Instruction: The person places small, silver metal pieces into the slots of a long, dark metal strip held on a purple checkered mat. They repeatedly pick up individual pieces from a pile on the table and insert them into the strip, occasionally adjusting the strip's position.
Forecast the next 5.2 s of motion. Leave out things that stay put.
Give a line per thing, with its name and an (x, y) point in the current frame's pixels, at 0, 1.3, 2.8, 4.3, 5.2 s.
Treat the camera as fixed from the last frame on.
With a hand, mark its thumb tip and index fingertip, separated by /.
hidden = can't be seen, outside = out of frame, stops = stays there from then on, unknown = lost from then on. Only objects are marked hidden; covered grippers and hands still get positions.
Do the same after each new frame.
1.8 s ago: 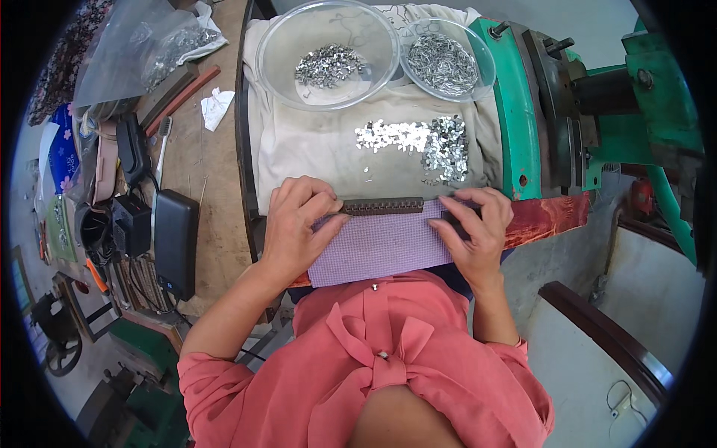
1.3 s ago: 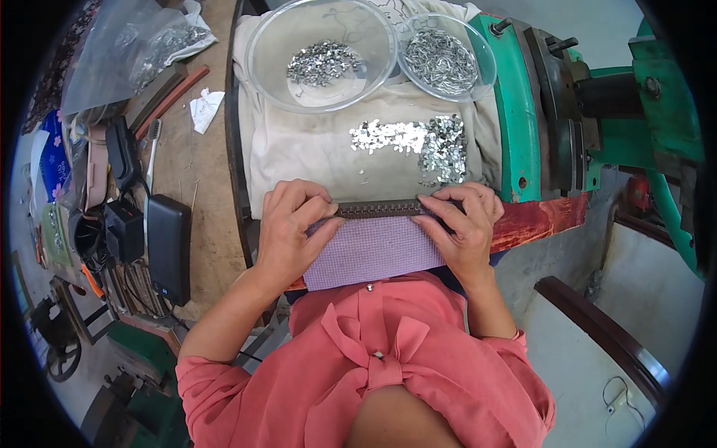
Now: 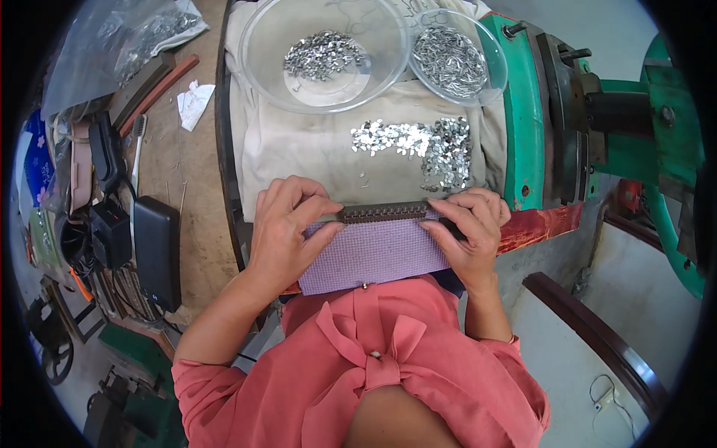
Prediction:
long dark slotted metal strip: (383, 212) (368, 213) (384, 211) (376, 212) (377, 211)
right hand: (422, 226)/(432, 205) (395, 228)/(390, 216) (409, 186)/(405, 177) (395, 220)/(392, 212) (402, 219)/(399, 211)

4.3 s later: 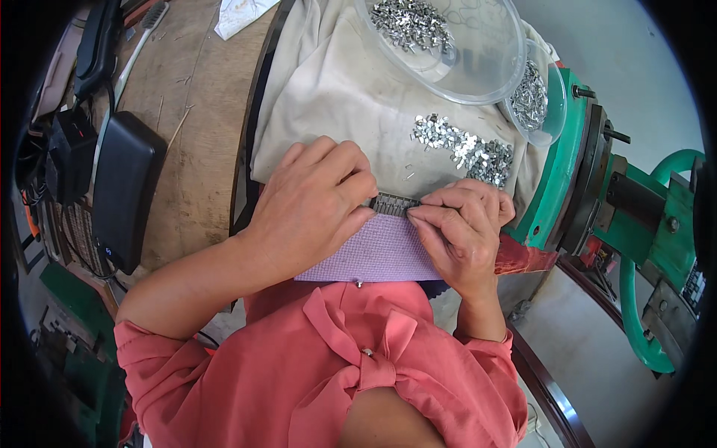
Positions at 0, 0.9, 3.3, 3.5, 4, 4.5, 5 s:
flat dark metal bar: hidden hidden (466, 240) (463, 238) (461, 239) (454, 248) (451, 247)
right hand: (413, 221)/(418, 213) (421, 222)/(426, 214) (462, 251)/(478, 237) (461, 249)/(478, 234) (457, 251)/(476, 235) (450, 257)/(469, 244) (445, 255)/(467, 242)

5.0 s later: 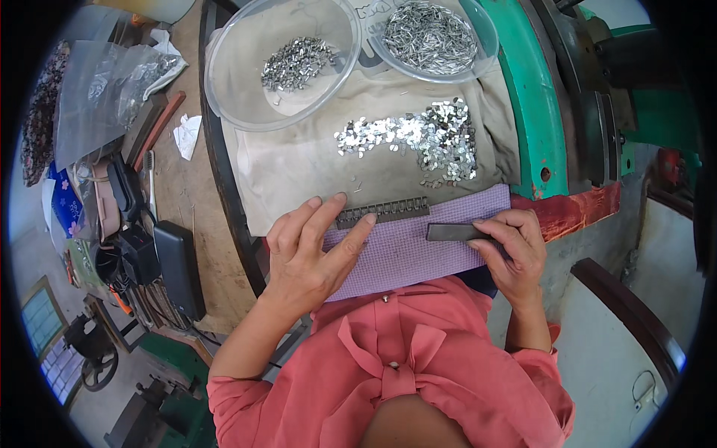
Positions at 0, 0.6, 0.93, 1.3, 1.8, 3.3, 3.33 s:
long dark slotted metal strip: (383, 212) (383, 212) (383, 212) (373, 209) (378, 207) (595, 165) (595, 162)
flat dark metal bar: (464, 233) (458, 233) (405, 227) (376, 218) (380, 217) (604, 177) (604, 174)
left hand: (345, 241)/(369, 223) (344, 230)/(344, 219) (315, 228)/(306, 225) (329, 224)/(317, 224) (335, 227)/(322, 226) (570, 139)/(587, 130) (580, 134)/(595, 126)
right hand: (467, 243)/(478, 222) (462, 245)/(472, 223) (424, 237)/(426, 214) (395, 230)/(390, 208) (412, 225)/(414, 193) (596, 210)/(617, 206) (599, 207)/(618, 204)

